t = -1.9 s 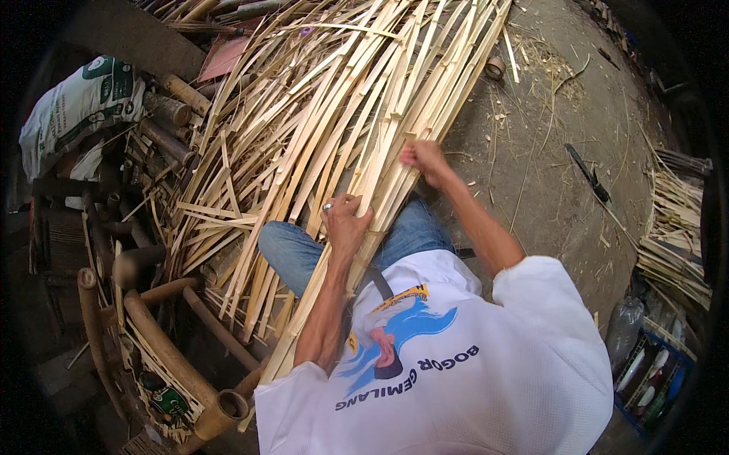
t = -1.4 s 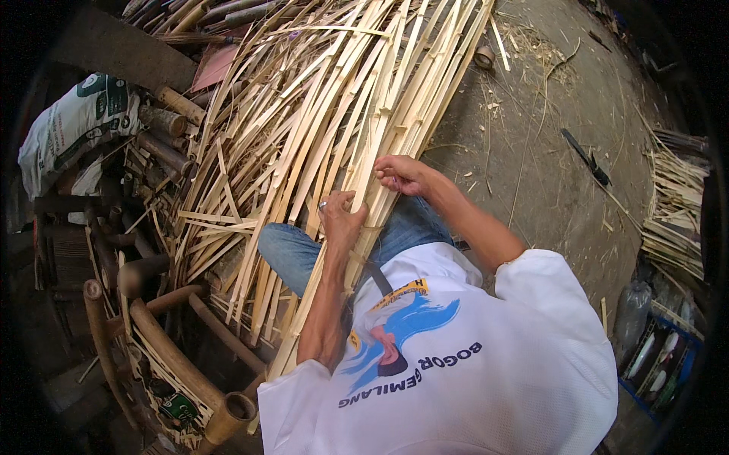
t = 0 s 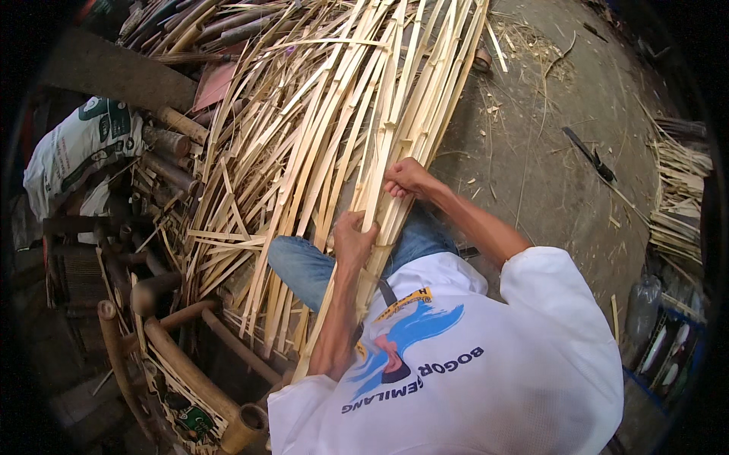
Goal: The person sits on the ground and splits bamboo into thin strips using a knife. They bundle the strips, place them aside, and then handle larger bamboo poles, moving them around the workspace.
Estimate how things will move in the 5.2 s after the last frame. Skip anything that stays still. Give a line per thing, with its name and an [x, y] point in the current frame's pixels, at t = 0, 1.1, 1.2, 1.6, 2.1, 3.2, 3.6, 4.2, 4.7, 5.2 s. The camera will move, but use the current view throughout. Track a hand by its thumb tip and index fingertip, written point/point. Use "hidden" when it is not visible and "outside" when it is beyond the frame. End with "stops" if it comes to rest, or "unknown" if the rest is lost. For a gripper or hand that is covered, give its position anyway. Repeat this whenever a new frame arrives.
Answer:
bundle of long bamboo strips: [394, 154] [396, 146] [395, 149] [393, 154] [392, 156] [398, 153] [415, 129] [441, 136] [458, 92] [478, 133]
left hand: [374, 225]/[369, 216] [375, 223]/[368, 211] [374, 220]/[366, 209] [373, 221]/[365, 211] [373, 222]/[364, 211] [355, 222]/[347, 211] [372, 172]/[369, 180] [438, 226]/[413, 204] outside/[287, 407] outside
right hand: [383, 174]/[386, 182] [388, 171]/[391, 179] [390, 168]/[393, 176] [412, 179]/[403, 187] [411, 179]/[400, 188] [412, 208]/[407, 224] [460, 211]/[452, 236] [469, 127]/[455, 139] [501, 229]/[435, 257] [425, 77]/[417, 59]

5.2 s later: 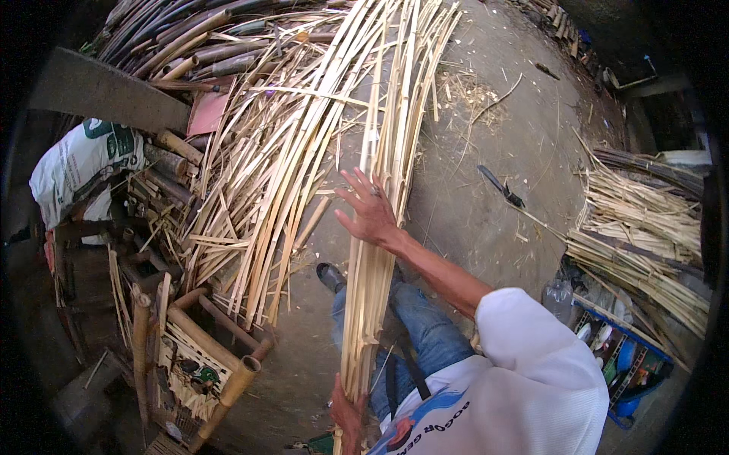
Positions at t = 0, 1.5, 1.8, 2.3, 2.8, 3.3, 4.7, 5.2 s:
bundle of long bamboo strips: [379, 205] [389, 198] [381, 194] [389, 173] [468, 56] outside hidden [692, 140]
left hand: [367, 395]/[336, 376] [355, 258]/[361, 267] [361, 285]/[342, 283] [357, 363]/[300, 348] [420, 280]/[323, 221] [483, 72]/[427, 46] [666, 102]/[657, 79] [638, 90]/[636, 71]
right hand: [340, 211]/[340, 195] [415, 214]/[392, 216] [409, 210]/[376, 208] [400, 214]/[353, 208] [453, 116]/[398, 111] [535, 37]/[489, 25] unknown

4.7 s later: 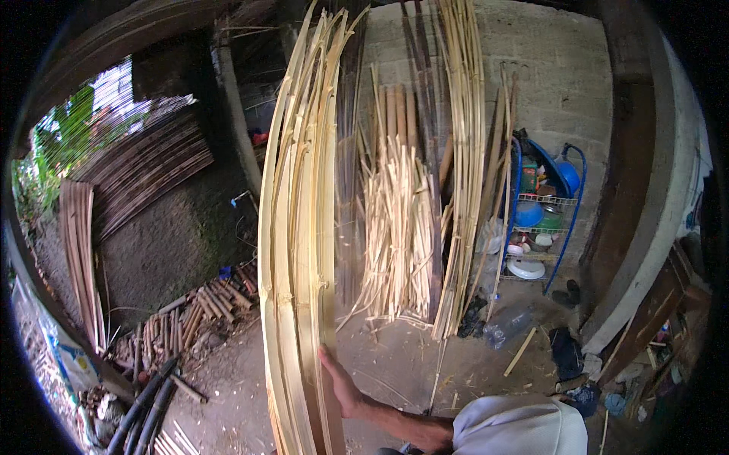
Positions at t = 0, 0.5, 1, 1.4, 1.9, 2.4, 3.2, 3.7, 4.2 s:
bundle of long bamboo strips: [298, 279] [308, 256] [338, 260] [374, 230] [376, 221] [380, 210] [405, 165] [420, 168] [409, 178]
left hand: outside/[289, 449] [291, 391]/[261, 370] [333, 302]/[320, 290] [369, 264]/[355, 253] [369, 263]/[350, 253] [361, 275]/[344, 261] [378, 277]/[368, 269] [390, 277]/[381, 271] [381, 259]/[373, 256]
right hand: [322, 349]/[316, 348] [307, 301]/[308, 296] [352, 223]/[352, 222] [387, 188]/[386, 192] [392, 190]/[391, 192] [416, 230]/[393, 220] [398, 213]/[403, 222] [409, 218]/[409, 227] [399, 204]/[399, 214]

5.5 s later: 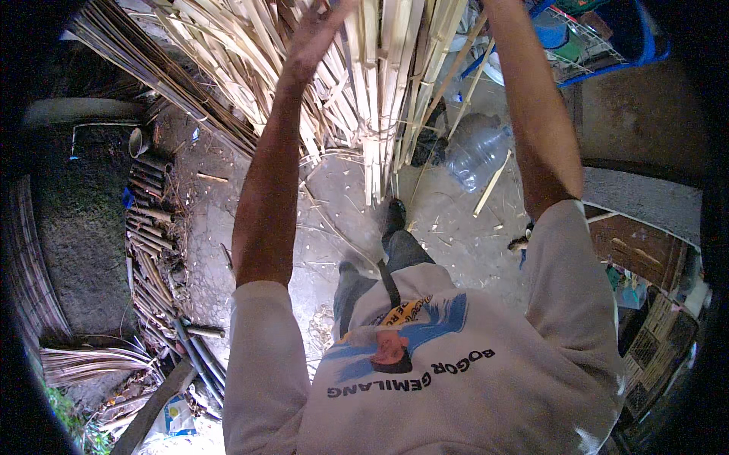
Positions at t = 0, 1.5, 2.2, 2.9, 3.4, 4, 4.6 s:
bundle of long bamboo strips: [393, 57] [427, 24] [427, 24] [427, 24] [427, 24] hidden hidden
left hand: [336, 7]/outside outside outside [351, 201]/[357, 200] [389, 279]/[391, 274] [430, 343]/[430, 335] [487, 346]/[485, 342]

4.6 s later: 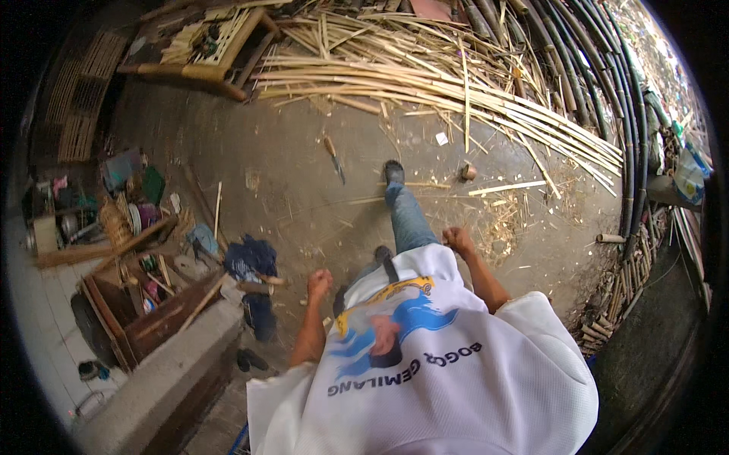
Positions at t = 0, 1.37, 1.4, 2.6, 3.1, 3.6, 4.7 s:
bundle of long bamboo strips: [461, 97] [461, 97] [461, 97] [461, 97] [461, 97] [461, 97] [510, 130]
thin bamboo tie strip: [416, 184] [414, 195] [419, 193] [542, 162] [610, 175] [607, 132] [544, 143]
left hand: [327, 267]/[330, 271] [343, 197]/[339, 174] [344, 196]/[340, 173] [542, 137]/[540, 146] [608, 154]/[604, 164] [589, 114]/[588, 119] [543, 107]/[531, 111]
right hand: [444, 227]/[445, 233] [395, 192]/[394, 199] [396, 192]/[395, 197] [537, 200]/[524, 204] [610, 201]/[607, 200] [616, 149]/[610, 150] [555, 150]/[548, 145]

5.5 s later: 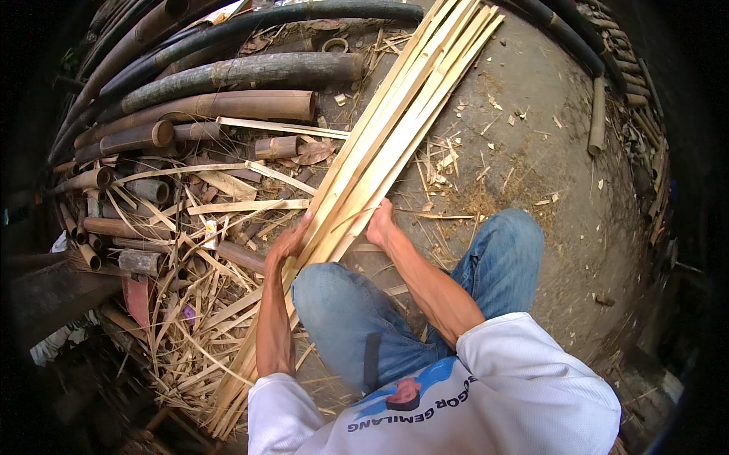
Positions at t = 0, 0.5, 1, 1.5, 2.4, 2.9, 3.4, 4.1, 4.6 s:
bundle of long bamboo strips: [339, 210] [284, 161] [399, 205] [420, 225] [449, 212] [469, 235] [439, 234] [439, 236] [443, 238]
thin bamboo tie strip: [359, 216] [295, 180] [425, 266] [528, 337] [406, 142] [463, 185] [444, 188] [472, 201] [473, 189]
left hand: [311, 215]/[304, 232] [245, 208]/[242, 229] [345, 297]/[332, 283] [353, 284]/[327, 279] [425, 135]/[432, 145] [475, 168]/[463, 182] [451, 183]/[435, 172] [450, 198]/[445, 189] [452, 196]/[446, 189]
right hand: [376, 193]/[355, 190] [329, 152]/[295, 149] [433, 251]/[402, 237] [538, 281]/[502, 295] [505, 228]/[505, 231] [514, 234]/[517, 236] [464, 230]/[467, 228] [500, 183]/[503, 176] [476, 244]/[481, 234]

